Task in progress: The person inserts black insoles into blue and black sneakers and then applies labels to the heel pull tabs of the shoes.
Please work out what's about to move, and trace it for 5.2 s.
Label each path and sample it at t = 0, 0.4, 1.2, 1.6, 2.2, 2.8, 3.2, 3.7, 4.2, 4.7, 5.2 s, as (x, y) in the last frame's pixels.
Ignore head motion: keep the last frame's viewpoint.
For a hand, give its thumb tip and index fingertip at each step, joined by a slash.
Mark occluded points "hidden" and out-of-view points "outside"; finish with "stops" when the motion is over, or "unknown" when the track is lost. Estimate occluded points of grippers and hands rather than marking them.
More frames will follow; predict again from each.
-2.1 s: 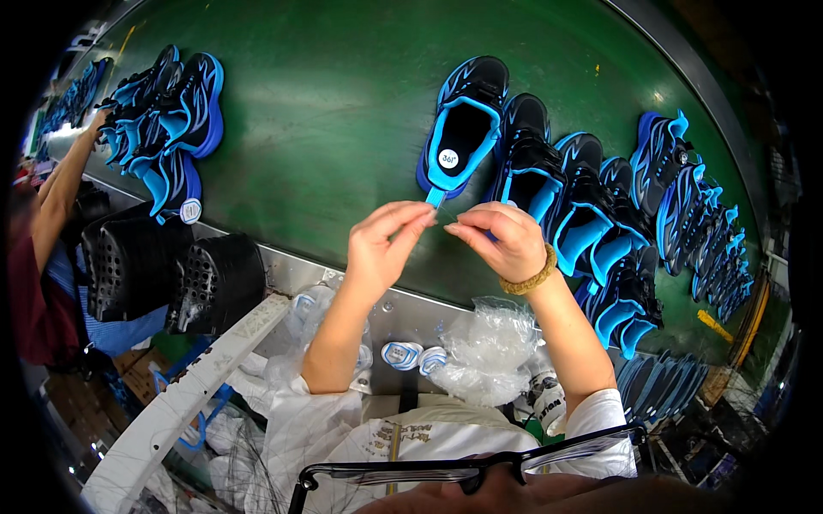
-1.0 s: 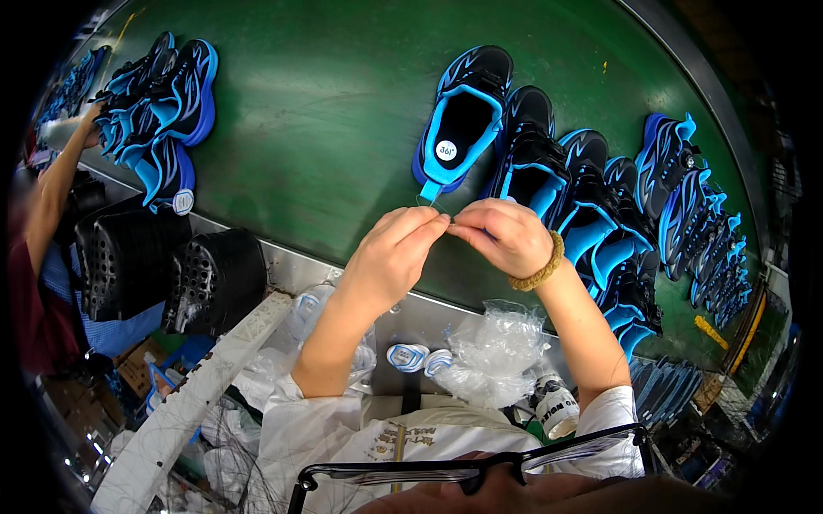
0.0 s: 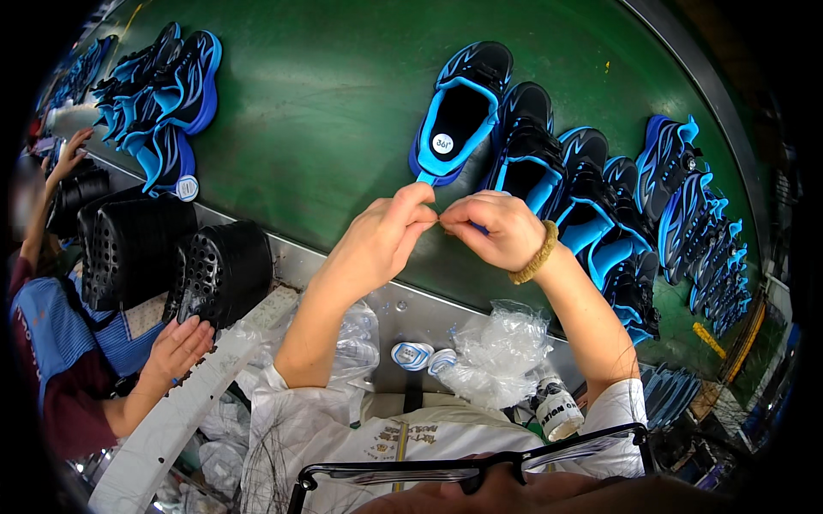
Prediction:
black and blue sneaker: (583, 199) (583, 199) (583, 199) (575, 190) (576, 213) (646, 211) (631, 251) stops
black and blue sneaker: (620, 222) (620, 222) (620, 222) (620, 222) (608, 251) (661, 217) (663, 275) stops
black and blue sneaker: (620, 293) (620, 293) (620, 293) (620, 293) (621, 322) (672, 262) (672, 298) stops
black and blue sneaker: (640, 308) (640, 308) (640, 308) (634, 304) (643, 327) (690, 281) (691, 312) (687, 323) stops
round blue and white tag: hidden hidden hidden hidden hidden hidden hidden hidden (453, 352) (434, 370) (568, 445)
thin clear plastic fastener: (437, 217) (424, 203) hidden hidden hidden hidden hidden hidden hidden hidden hidden
thin clear plastic fastener: hidden hidden hidden hidden hidden hidden hidden hidden (535, 389) (558, 437) (573, 430)
left hand: (423, 227)/(423, 192) (422, 232)/(437, 207) (463, 250)/(481, 220) (534, 262)/(569, 227) (561, 290)/(563, 256) (651, 260)/(648, 236) (633, 330)/(649, 311) (462, 364)/(455, 345) (456, 350)/(452, 340) (434, 370)/(428, 365) (566, 448)/(568, 445)
right hand: (454, 230)/(452, 224) (451, 224)/(455, 222) (523, 353)/(532, 332) (567, 346)/(608, 318) (583, 360)/(604, 339) (655, 304)/(670, 288) (655, 339)/(671, 328) (545, 395)/(554, 375) (533, 395)/(538, 388) (558, 443)/(559, 439) (566, 446)/(568, 441)

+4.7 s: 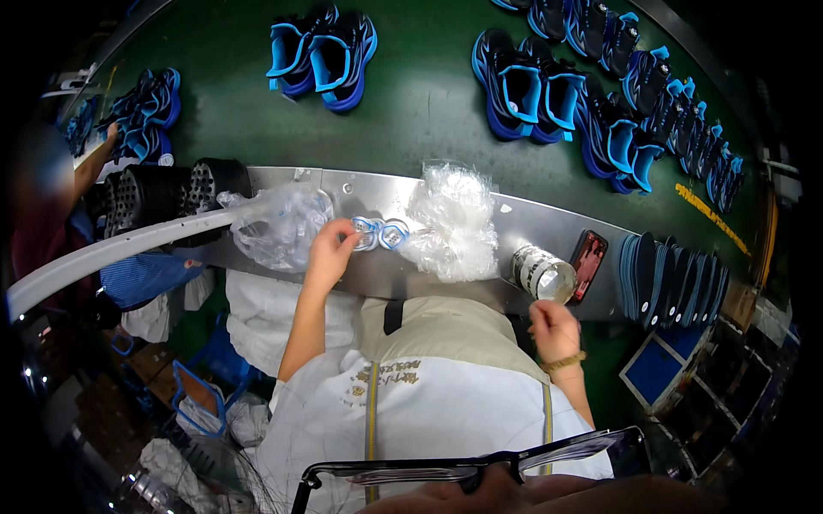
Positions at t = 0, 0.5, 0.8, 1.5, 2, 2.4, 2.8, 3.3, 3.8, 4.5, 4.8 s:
black and blue sneaker: (505, 86) (505, 86) (505, 86) (505, 86) (505, 86) (505, 86) (505, 86) (499, 79) (495, 78) stops
round blue and white tag: (358, 235) (498, 252) (499, 284) (489, 207) (499, 229) (485, 209) (513, 190) (539, 173) (527, 165) (511, 165) (500, 158)
thin clear plastic fastener: (532, 301) (505, 242) (506, 207) (500, 212) (502, 204) (489, 186) (507, 175) (527, 148) (517, 149) (499, 145) (490, 142)
left hand: (357, 234)/(352, 232) (482, 241)/(486, 239) (486, 276)/(489, 273) (460, 215)/(460, 205) (472, 239)/(480, 213) (473, 201)/(476, 188) (500, 182)/(501, 173) (505, 140)/(503, 136) (494, 137)/(493, 139) (482, 133)/(483, 131) (477, 135)/(479, 131)
right hand: (535, 308)/(535, 305) (510, 268)/(507, 258) (526, 221)/(515, 202) (508, 224)/(513, 221) (513, 214)/(517, 209) (501, 211)/(500, 195) (511, 189)/(509, 179) (539, 166)/(539, 154) (534, 168)/(531, 153) (514, 161)/(509, 146) (500, 148)/(497, 138)

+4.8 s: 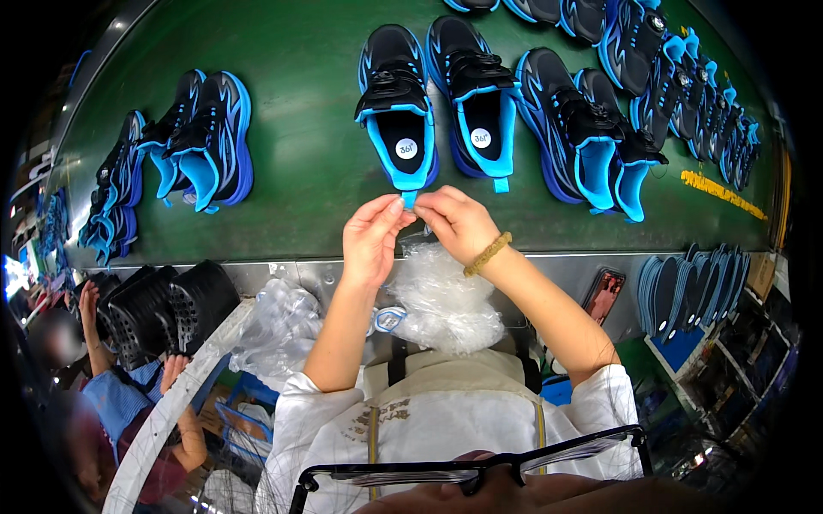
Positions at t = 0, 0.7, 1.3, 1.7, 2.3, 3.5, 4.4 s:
black and blue sneaker: (397, 109) (363, 120) stops
round blue and white tag: (428, 229) (429, 203) (441, 171) (431, 168) (445, 189) (403, 211) hidden
thin clear plastic fastener: (413, 209) (425, 193) (414, 199) (412, 205) (439, 177) (411, 208) (409, 209)
left hand: (395, 207)/(397, 197) (401, 214)/(396, 194) (391, 212)/(392, 201) (386, 211)/(386, 201) (393, 211)/(393, 202) (383, 214)/(384, 202) (394, 227)/(397, 210)
right hand: (425, 215)/(421, 202) (460, 235)/(457, 211) (451, 190)/(457, 178) (438, 171)/(440, 160) (445, 196)/(444, 178) (435, 201)/(427, 181) (425, 208)/(419, 201)

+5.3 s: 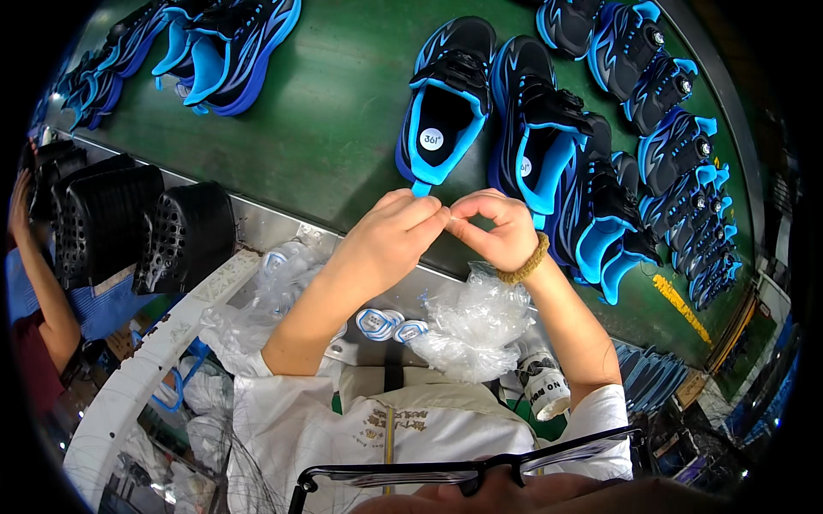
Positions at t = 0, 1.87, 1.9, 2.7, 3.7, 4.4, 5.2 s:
round blue and white tag: hidden (377, 317) (379, 324) (514, 427) (538, 379) (528, 364) (530, 324)
thin clear plastic fastener: hidden (501, 373) (501, 380) (534, 388) (547, 383) (530, 343) (533, 298)
left hand: (426, 232)/(442, 213) (369, 322)/(366, 313) (373, 327)/(372, 319) (499, 424)/(503, 421) (510, 384)/(519, 371) (501, 352)/(507, 347) (528, 297)/(527, 291)
right hand: (451, 224)/(455, 218) (502, 379)/(506, 378) (503, 387)/(507, 386) (563, 398)/(551, 377) (548, 394)/(552, 388) (531, 362)/(533, 343) (537, 316)/(533, 304)

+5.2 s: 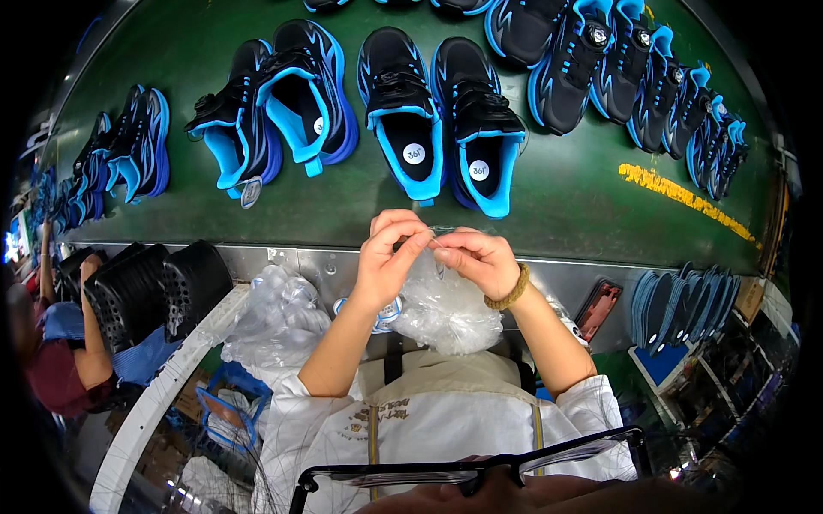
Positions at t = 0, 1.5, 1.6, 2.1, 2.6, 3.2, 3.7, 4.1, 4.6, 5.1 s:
round blue and white tag: (440, 266) (450, 224) (451, 224) (442, 215) (432, 207) (416, 214) (409, 223) (410, 220) (411, 208) (395, 220)
thin clear plastic fastener: (432, 239) (438, 205) (438, 205) (421, 204) (429, 213) (420, 232) (417, 228) (417, 235) (416, 236) (397, 228)
left hand: (425, 239)/(424, 234) (408, 208)/(407, 194) (407, 202)/(409, 191) (397, 206)/(403, 194) (373, 219)/(377, 210) (388, 230)/(383, 214) (396, 247)/(399, 231) (403, 252)/(406, 238) (403, 253)/(406, 239) (383, 244)/(380, 227)
right hand: (442, 256)/(436, 244) (454, 214)/(454, 207) (455, 215)/(455, 207) (431, 211)/(427, 204) (463, 233)/(456, 221) (457, 247)/(441, 233) (439, 235)/(429, 221) (433, 244)/(423, 231) (427, 245)/(419, 234) (413, 251)/(402, 214)

